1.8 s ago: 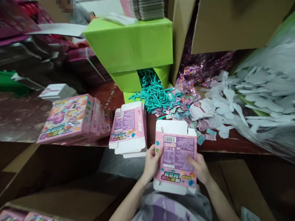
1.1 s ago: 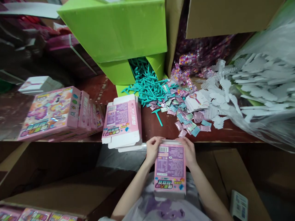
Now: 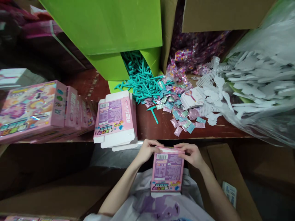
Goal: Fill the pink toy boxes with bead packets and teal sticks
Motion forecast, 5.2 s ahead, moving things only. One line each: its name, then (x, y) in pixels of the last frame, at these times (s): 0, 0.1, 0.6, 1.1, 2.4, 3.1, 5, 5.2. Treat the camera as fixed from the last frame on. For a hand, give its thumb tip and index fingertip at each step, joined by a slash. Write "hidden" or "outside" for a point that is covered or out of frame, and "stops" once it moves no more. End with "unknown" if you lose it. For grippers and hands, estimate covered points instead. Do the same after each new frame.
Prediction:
pink toy box: (167, 171) (168, 171) (171, 172) (172, 170) (173, 159) (170, 165) (170, 160) (170, 160)
folded white leaflet: (193, 98) (193, 98) (193, 98) (193, 98) (191, 98) (169, 145) hidden hidden
teal T-shaped stick: (153, 114) (153, 114) (153, 114) (153, 114) (153, 114) (153, 114) hidden (165, 122)
left hand: (162, 151)/(164, 147) (163, 151)/(165, 148) (168, 160)/(168, 150) (166, 158)/(158, 142) (165, 160)/(167, 153) (167, 164)/(162, 136) (150, 106)/(148, 106) (163, 124)/(166, 124)
right hand: (178, 155)/(179, 154) (178, 156)/(179, 155) (179, 156)/(181, 156) (160, 149)/(157, 150) (195, 97)/(201, 95) (176, 145)/(177, 146) (229, 84)/(233, 84) (206, 75)/(211, 73)

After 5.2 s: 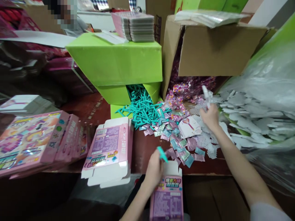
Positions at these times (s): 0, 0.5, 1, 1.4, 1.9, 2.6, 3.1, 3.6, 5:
pink toy box: (167, 195) (167, 195) (167, 195) (167, 195) (167, 195) (167, 195) (166, 201) (166, 210) (126, 214)
teal T-shaped stick: (162, 154) (172, 169) hidden hidden hidden hidden hidden hidden hidden
white plastic pegboard: (207, 97) (193, 90) (205, 128) (191, 153) (179, 166) (176, 172) hidden hidden hidden
clear packet of colorful beads: hidden hidden (173, 150) (163, 167) (150, 164) (163, 174) hidden hidden hidden
left hand: (160, 157)/(163, 156) (169, 172)/(169, 170) (167, 172)/(172, 167) (165, 165)/(157, 152) (148, 161)/(139, 159) (162, 170)/(160, 165) (164, 174)/(167, 172) (158, 200)/(160, 204) outside
right hand: (202, 108)/(206, 106) (192, 100)/(192, 101) (181, 145)/(189, 146) (192, 153)/(186, 155) (189, 164)/(186, 163) (174, 177)/(172, 169) (177, 174)/(174, 173) (187, 186)/(178, 173) (161, 151)/(160, 155)

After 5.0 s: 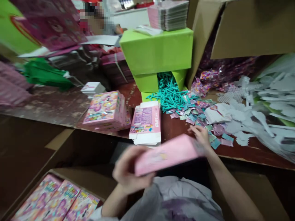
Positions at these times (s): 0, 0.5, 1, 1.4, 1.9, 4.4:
pink toy box: (168, 155) (95, 108) (89, 108) stops
pink toy box: (146, 122) (146, 120) (170, 123) (187, 161) (189, 172) (184, 155)
left hand: (153, 165)/(143, 145) (88, 128)/(80, 121) (149, 124)/(157, 123) (178, 152)/(171, 136) (182, 146)/(183, 145) (185, 127)/(191, 123)
right hand: (190, 126)/(188, 131) (157, 118)/(161, 112) (176, 131)/(178, 124) (196, 151)/(197, 139) (200, 148)/(199, 149) (208, 67)/(216, 61)

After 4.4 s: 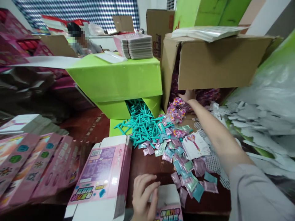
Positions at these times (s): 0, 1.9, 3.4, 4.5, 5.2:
pink toy box: (166, 207) (169, 215) stops
left hand: (153, 189)/(159, 185) (140, 173)/(143, 177) (153, 130)/(145, 124) (150, 150)/(148, 141) (159, 159)/(165, 156)
right hand: (180, 95)/(186, 90) (190, 92)/(193, 89) (204, 104)/(208, 103) (242, 151)/(247, 153) unknown

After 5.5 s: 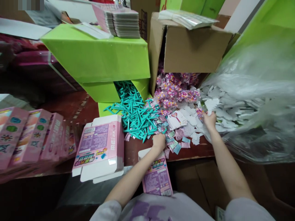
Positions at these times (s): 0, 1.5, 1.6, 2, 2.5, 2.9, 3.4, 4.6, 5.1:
pink toy box: (156, 175) (156, 175) (156, 175) (156, 175) (156, 175) (156, 175) (156, 175) (164, 183) (156, 193)
teal T-shaped stick: hidden (138, 146) (143, 148) (140, 158) hidden hidden hidden hidden hidden
white heart-shaped pegboard: (212, 106) (165, 129) (166, 130) (160, 131) (151, 132) (147, 137) (161, 150) (156, 180) (156, 180)
clear packet of colorful beads: hidden (154, 137) (155, 137) (149, 141) (133, 157) (138, 161) (146, 162) hidden hidden
left hand: (165, 144)/(163, 141) (144, 156)/(146, 146) (148, 160)/(149, 147) (138, 158)/(135, 144) (138, 157)/(123, 150) (139, 161)/(132, 158) (143, 160)/(147, 159) (145, 168)/(150, 165) (143, 176)/(148, 168)
right hand: (203, 112)/(205, 113) (157, 142)/(165, 139) (158, 142)/(166, 138) (152, 145)/(159, 141) (154, 140)/(154, 141) (151, 142)/(151, 139) (163, 157)/(163, 159) (166, 170)/(171, 157) (169, 167)/(164, 158)

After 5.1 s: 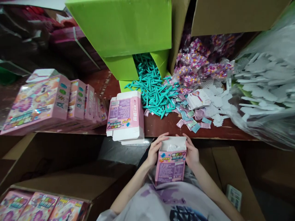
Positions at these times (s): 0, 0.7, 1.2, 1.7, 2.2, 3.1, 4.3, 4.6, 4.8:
pink toy box: (171, 161) (170, 162) (169, 164) outside (4, 109) stops
pink toy box: (124, 115) (124, 115) (124, 115) (123, 119) (134, 119) (175, 153) (172, 155) (172, 156) (177, 163)
left hand: (162, 143)/(166, 138) (166, 145)/(165, 139) (167, 159)/(168, 153) outside (97, 129)/(88, 121) (164, 136)/(162, 128) unknown
right hand: (187, 140)/(182, 133) (178, 146)/(178, 142) (181, 156)/(179, 153) (130, 116)/(137, 107) (143, 113)/(147, 106) (185, 142)/(186, 136) unknown

